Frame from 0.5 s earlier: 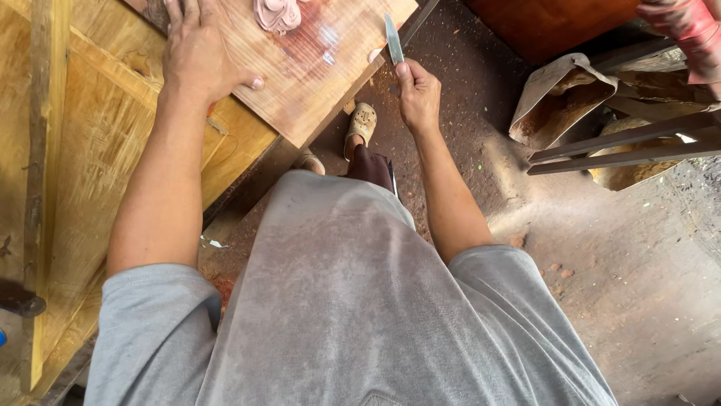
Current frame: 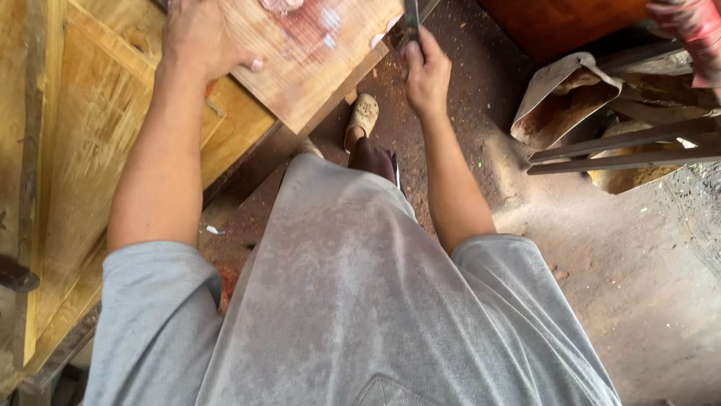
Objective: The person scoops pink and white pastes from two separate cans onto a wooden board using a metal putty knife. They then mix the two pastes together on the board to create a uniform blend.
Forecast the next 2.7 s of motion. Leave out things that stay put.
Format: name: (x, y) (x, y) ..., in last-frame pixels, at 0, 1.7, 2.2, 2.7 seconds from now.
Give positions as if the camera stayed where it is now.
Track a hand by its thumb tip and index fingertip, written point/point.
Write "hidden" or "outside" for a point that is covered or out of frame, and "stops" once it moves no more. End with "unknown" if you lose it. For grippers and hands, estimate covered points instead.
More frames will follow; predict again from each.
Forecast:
metal putty knife: (412, 23) (359, 64) outside (280, 7)
left hand: (262, 65)/outside (260, 69)/(222, 30) (260, 73)/(218, 16) (263, 81)/(205, 8)
right hand: (412, 46)/(407, 29) (387, 72)/(373, 53) (347, 0)/outside (336, 22)/(305, 17)

